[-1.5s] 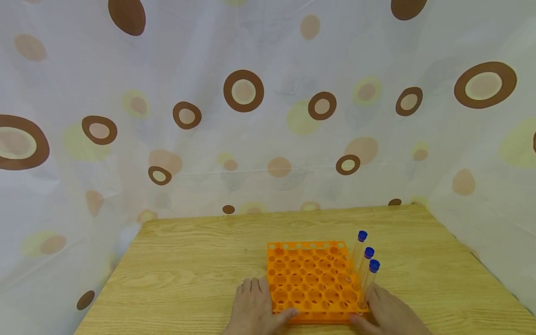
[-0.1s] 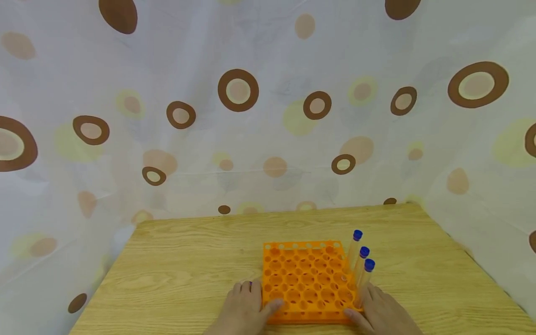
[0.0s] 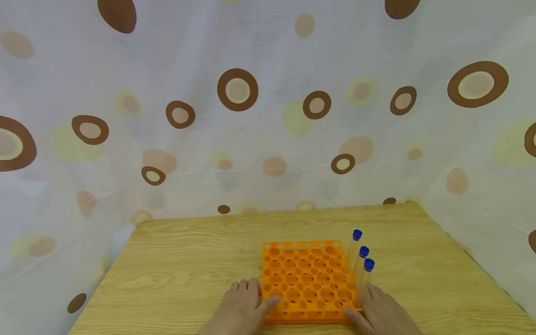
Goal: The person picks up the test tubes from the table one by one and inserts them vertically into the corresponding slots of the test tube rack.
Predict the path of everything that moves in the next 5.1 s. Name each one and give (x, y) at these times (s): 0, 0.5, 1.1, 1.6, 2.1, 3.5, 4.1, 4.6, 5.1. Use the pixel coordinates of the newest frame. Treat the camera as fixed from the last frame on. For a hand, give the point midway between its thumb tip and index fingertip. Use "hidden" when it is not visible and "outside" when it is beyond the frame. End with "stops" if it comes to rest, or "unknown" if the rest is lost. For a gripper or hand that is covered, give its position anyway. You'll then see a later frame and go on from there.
clear test tube with blue cap: hidden (230, 314) (230, 314) (230, 315) (230, 313) (277, 282) (325, 278) (338, 279) (339, 287)
left hand: (274, 291) (239, 287) (237, 309) (236, 313) (235, 312) (286, 272) (331, 269) (343, 272) (345, 280)

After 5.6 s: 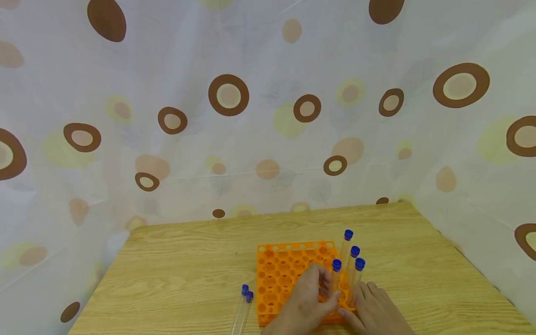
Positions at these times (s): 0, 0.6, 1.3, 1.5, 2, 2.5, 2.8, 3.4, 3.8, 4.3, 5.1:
clear test tube with blue cap: (238, 315) (238, 315) (238, 315) (238, 315) (238, 315) (238, 315) (237, 314) (233, 312) (229, 309) (238, 291) (281, 274)
left hand: (339, 282) (327, 279) (272, 265) (258, 266) (242, 288) (241, 308) (242, 309) (240, 308) (236, 300) (247, 280) (290, 263)

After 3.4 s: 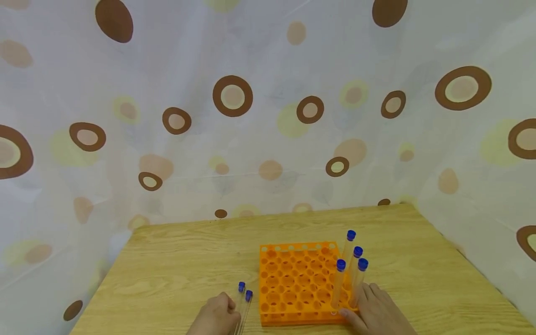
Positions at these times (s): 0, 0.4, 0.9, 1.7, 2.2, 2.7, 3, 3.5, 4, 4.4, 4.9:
clear test tube with blue cap: (236, 312) (232, 309) (241, 291) (284, 274) (308, 267) (324, 261) (329, 265) (329, 270) stops
left hand: (243, 308) (239, 300) (250, 280) (293, 263) (319, 256) (331, 252) (335, 258) (336, 263) (336, 266) (334, 266) (312, 254)

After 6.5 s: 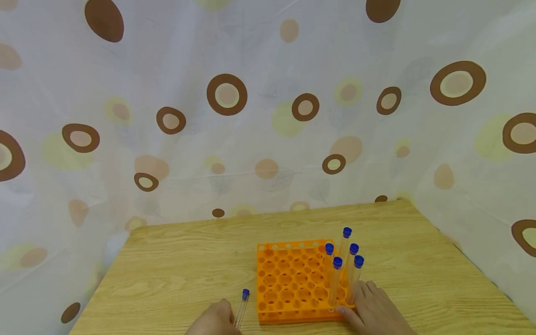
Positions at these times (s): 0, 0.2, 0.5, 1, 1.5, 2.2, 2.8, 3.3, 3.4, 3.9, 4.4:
clear test tube with blue cap: (239, 319) (237, 319) (236, 319) (236, 318) (232, 307) (252, 280) (293, 260) (315, 246) (317, 245) (321, 252) hidden
left hand: (244, 322) (242, 323) (241, 325) (241, 323) (239, 307) (262, 274) (301, 248) (320, 240) (322, 241) (327, 247) unknown

